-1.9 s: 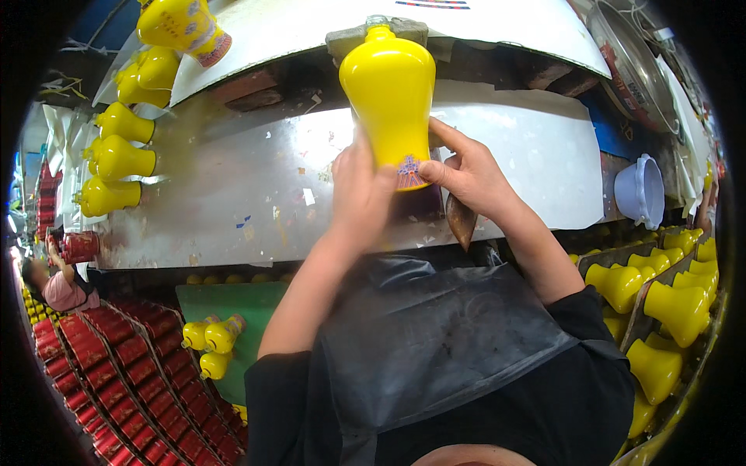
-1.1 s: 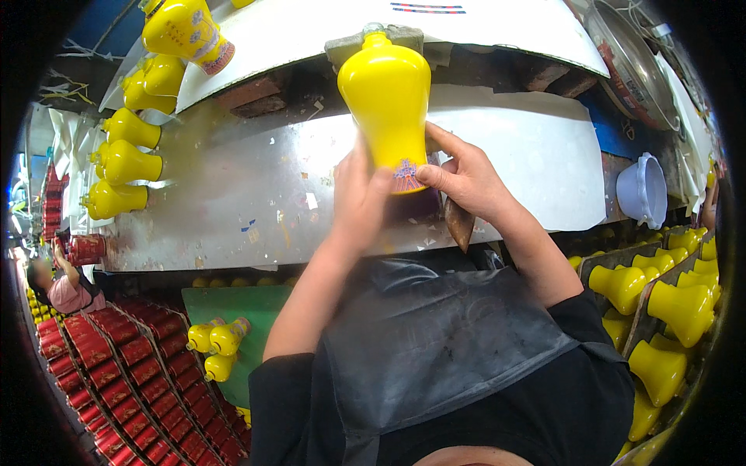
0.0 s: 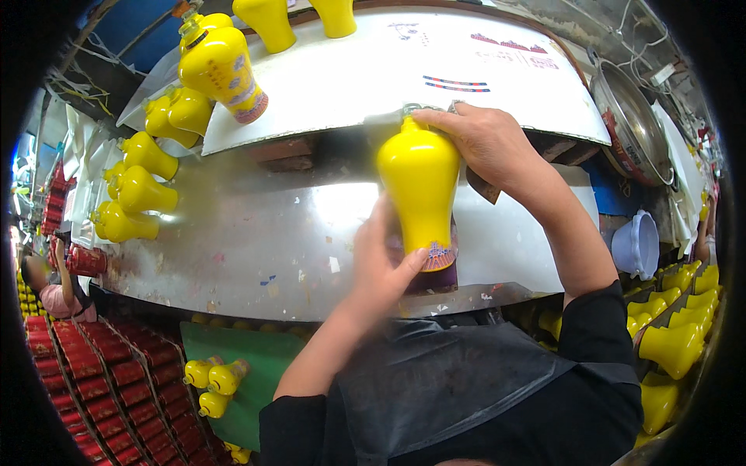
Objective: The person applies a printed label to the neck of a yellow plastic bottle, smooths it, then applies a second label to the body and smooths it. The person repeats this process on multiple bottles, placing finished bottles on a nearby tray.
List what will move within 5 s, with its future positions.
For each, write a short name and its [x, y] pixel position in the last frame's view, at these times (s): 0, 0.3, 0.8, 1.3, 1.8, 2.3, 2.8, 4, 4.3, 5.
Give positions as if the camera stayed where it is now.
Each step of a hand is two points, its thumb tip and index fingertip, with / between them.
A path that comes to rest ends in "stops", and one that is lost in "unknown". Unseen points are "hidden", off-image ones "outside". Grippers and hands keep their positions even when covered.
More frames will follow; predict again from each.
flat brown scraper: [484, 183] [486, 194] [476, 289] [470, 291] [470, 290] [468, 224] [437, 232] [464, 271] [470, 280] [441, 295]
left hand: [429, 251]/[392, 190] [409, 242]/[381, 188] [411, 248]/[385, 200] [412, 242]/[382, 195] [421, 250]/[388, 200] [422, 256]/[384, 196] [412, 255]/[385, 198] [412, 272]/[394, 233] [412, 282]/[395, 243] [419, 276]/[396, 234]
right hand: [445, 132]/[418, 112] [459, 130]/[439, 110] [442, 245]/[442, 198] [439, 244]/[443, 194] [438, 246]/[443, 195] [474, 214]/[470, 199] [449, 251]/[445, 222] [426, 299]/[416, 291] [461, 242]/[469, 212] [423, 251]/[457, 185]

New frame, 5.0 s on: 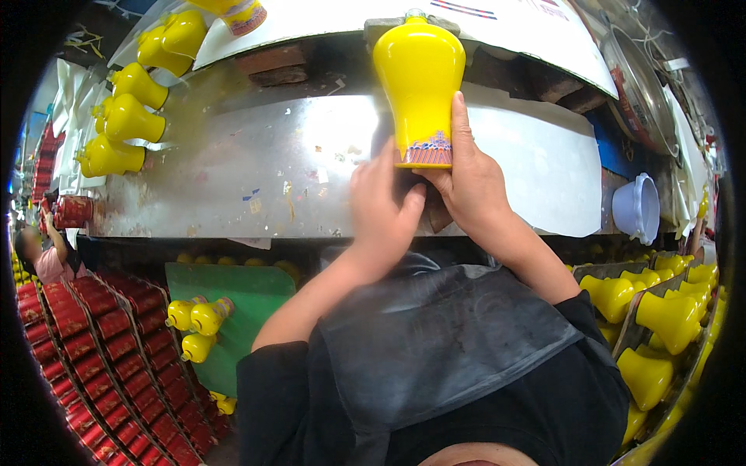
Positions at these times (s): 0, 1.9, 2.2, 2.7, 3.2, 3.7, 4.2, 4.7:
flat brown scraper: [438, 211] [468, 209] [466, 209] [458, 228] [461, 226] [468, 207] [462, 206] [466, 201]
left hand: [415, 189]/[392, 141] [415, 162]/[387, 105] [424, 162]/[387, 103] [426, 163]/[417, 110] [417, 167]/[393, 101] [408, 151]/[383, 102] [408, 149]/[384, 98] [416, 149]/[385, 102]
right hand: [420, 164]/[459, 94] [453, 152]/[454, 156] [450, 154]/[451, 158] [452, 187]/[434, 153] [460, 183]/[454, 141] [440, 151]/[428, 131] [435, 149]/[429, 132] [437, 145]/[432, 120]

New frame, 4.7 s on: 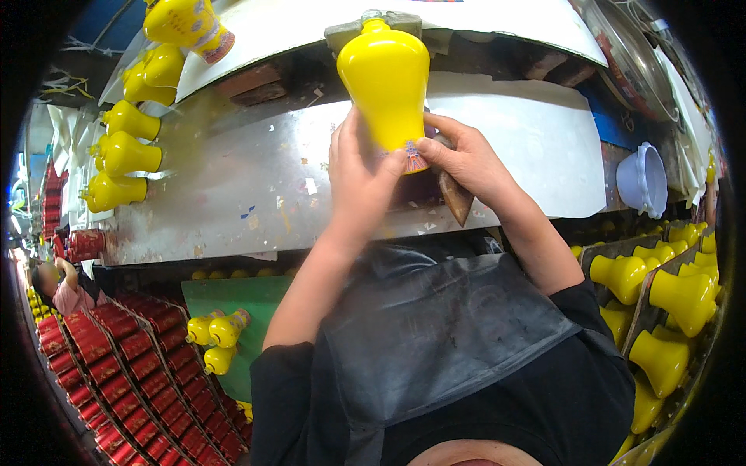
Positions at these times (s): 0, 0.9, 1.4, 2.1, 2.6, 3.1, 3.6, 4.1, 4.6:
flat brown scraper: [456, 196] [451, 198] [422, 125] [452, 199] [462, 196] [460, 202] [460, 197] [467, 203] [453, 201]
left hand: [395, 150]/[360, 107] [388, 158]/[359, 113] [396, 168]/[358, 112] [394, 153]/[360, 111] [401, 151]/[362, 110] [408, 153]/[362, 111] [410, 161]/[356, 109] [390, 160]/[355, 108] [387, 150]/[356, 110]
right hand: [417, 143]/[412, 117] [415, 146]/[411, 118] [430, 140]/[429, 112] [425, 149]/[422, 117] [419, 163]/[413, 126] [417, 160]/[409, 129] [424, 152]/[412, 129] [426, 148]/[416, 119] [411, 152]/[410, 124]

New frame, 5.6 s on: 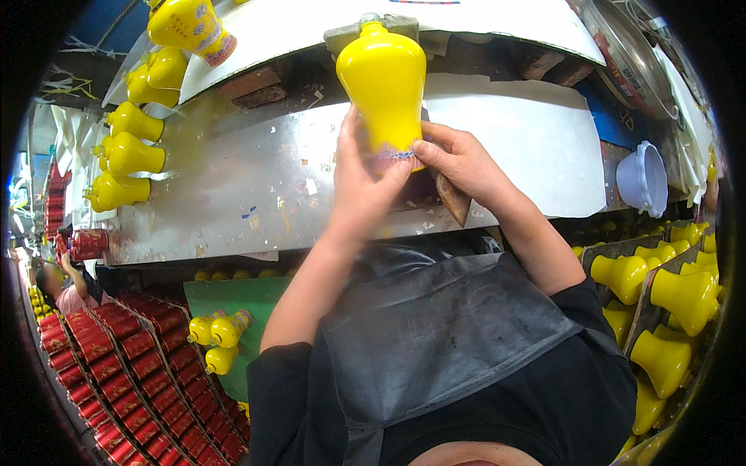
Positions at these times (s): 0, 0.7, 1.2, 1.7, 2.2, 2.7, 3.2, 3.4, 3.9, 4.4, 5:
flat brown scraper: [452, 196] [397, 140] [378, 139] [420, 154] [407, 147] [406, 122] [451, 153] [419, 181] [436, 178] [454, 166] [388, 164]
left hand: [406, 164]/[357, 108] [406, 170]/[359, 114] [408, 167]/[364, 112] [409, 168]/[366, 108] [401, 161]/[357, 109] [407, 167]/[367, 109] [405, 168]/[368, 103] [395, 155]/[375, 98] [398, 158]/[364, 97] [399, 169]/[360, 101] [413, 169]/[368, 106]
right hand: [416, 145]/[404, 129] [418, 146]/[400, 129] [409, 145]/[376, 125] [441, 151]/[430, 123] [424, 145]/[413, 118] [415, 135]/[407, 110] [443, 148]/[447, 127] [431, 167]/[431, 148] [439, 163]/[441, 143] [448, 156]/[447, 131] [413, 146]/[381, 131]

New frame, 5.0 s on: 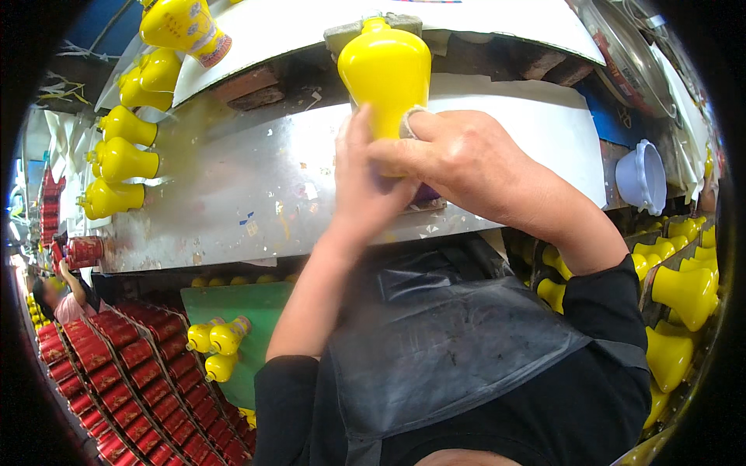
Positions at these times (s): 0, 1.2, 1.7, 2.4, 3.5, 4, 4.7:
flat brown scraper: [393, 168] [432, 160] [443, 162] [446, 169] [424, 138] [420, 153] [428, 183]
left hand: [416, 171]/[369, 107] [415, 172]/[359, 101] [414, 167]/[363, 99] [417, 169]/[369, 95] [419, 170]/[365, 97] [418, 169]/[353, 100] [398, 163]/[371, 99]
right hand: [417, 148]/[385, 133] [436, 160]/[428, 145] [439, 159]/[430, 142] [447, 158]/[454, 135] [436, 141]/[431, 123] [437, 142]/[431, 118] [439, 163]/[439, 147]

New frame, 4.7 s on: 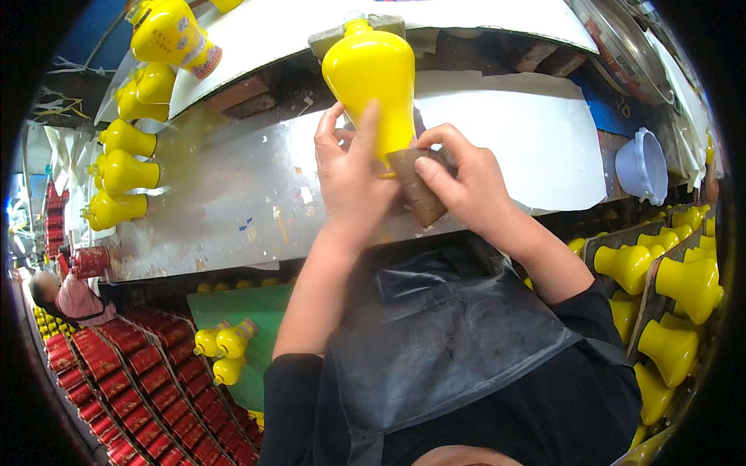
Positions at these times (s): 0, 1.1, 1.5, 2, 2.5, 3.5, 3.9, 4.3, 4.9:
yellow bottle with patterned band: [373, 98] [374, 97] [375, 97] [365, 94] [358, 92] [375, 96] stops
flat brown scraper: [420, 183] [397, 145] [412, 112] [402, 131] [411, 98] [417, 151] [399, 169] [399, 194] [400, 195]
left hand: [391, 164]/[359, 102] [401, 174]/[357, 107] [400, 164]/[344, 102] [378, 166]/[332, 108] [348, 165]/[336, 111] [402, 163]/[357, 108] [389, 164]/[356, 112] [395, 166]/[354, 109] [396, 167]/[358, 116]
right hand: [430, 162]/[430, 146] [416, 139]/[397, 125] [423, 126]/[412, 104] [409, 121]/[397, 90] [416, 99]/[417, 69] [428, 177]/[415, 164] [422, 182]/[409, 173] [431, 185]/[415, 175] [421, 191]/[401, 180]

